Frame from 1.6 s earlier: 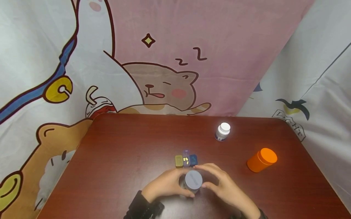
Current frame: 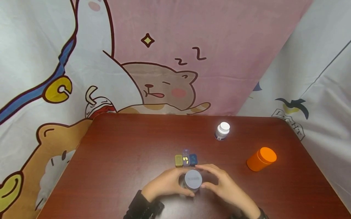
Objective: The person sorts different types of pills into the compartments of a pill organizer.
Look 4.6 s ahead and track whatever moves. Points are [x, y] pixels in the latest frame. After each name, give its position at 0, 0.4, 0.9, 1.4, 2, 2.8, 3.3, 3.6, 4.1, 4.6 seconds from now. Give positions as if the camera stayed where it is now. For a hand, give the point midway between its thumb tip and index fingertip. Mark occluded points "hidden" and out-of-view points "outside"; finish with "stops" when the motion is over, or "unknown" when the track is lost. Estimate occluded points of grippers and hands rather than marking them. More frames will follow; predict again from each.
right hand: [196, 179] [192, 182] [187, 182] [189, 182] [196, 181] [189, 184] [188, 184] [192, 181] [190, 182] [194, 179]

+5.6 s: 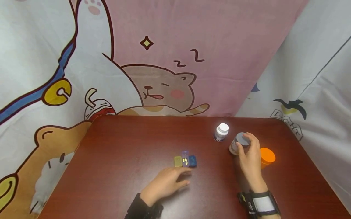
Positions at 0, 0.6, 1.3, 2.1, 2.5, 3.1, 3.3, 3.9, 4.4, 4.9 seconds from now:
three-color pill organizer: [185, 161] [185, 161] [185, 162] [184, 161] [184, 161] [184, 161] [184, 161] [185, 161] [177, 163] [176, 162]
left hand: [191, 179] [186, 173] [175, 163] [176, 166] [175, 165] stops
right hand: [243, 141] [242, 139] [232, 140] [183, 161] [182, 170] [183, 173] [183, 173] [183, 172] [179, 164] [180, 164]

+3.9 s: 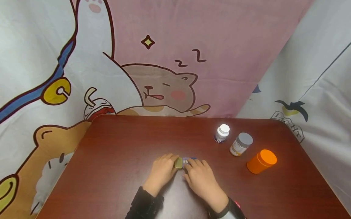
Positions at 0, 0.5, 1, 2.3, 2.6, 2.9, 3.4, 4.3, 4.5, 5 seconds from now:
three-color pill organizer: [185, 162] [177, 164] [177, 163] [180, 164] [186, 166] [188, 167] stops
small white pill bottle with dark label: [222, 135] [222, 135] [222, 135] [222, 135] [222, 135] [222, 135] [219, 134] [213, 159] [205, 172] [188, 193]
white bottle cap: [225, 128] [225, 128] [225, 128] [225, 128] [225, 128] [225, 128] [224, 128] [217, 154] [209, 167] [191, 190]
left hand: [177, 164] [176, 164] [176, 163] [179, 166] [180, 163] [179, 161] [175, 158] [169, 164] [178, 175] [197, 195]
right hand: [183, 173] [179, 165] [181, 165] [179, 163] [182, 154] [185, 148] [219, 129] [214, 153] [205, 168] [184, 193]

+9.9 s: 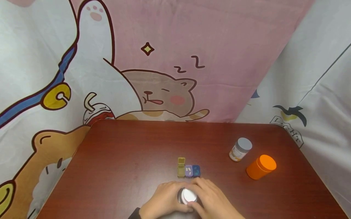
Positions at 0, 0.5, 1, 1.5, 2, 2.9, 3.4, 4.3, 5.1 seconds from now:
white bottle cap: [190, 195] [189, 196] [190, 194] [190, 194] [190, 194] [190, 194] [205, 189] [211, 196] [224, 201]
right hand: [186, 199] [186, 197] [186, 198] [187, 201] [186, 201] [186, 197] [199, 192] [220, 210] [227, 213]

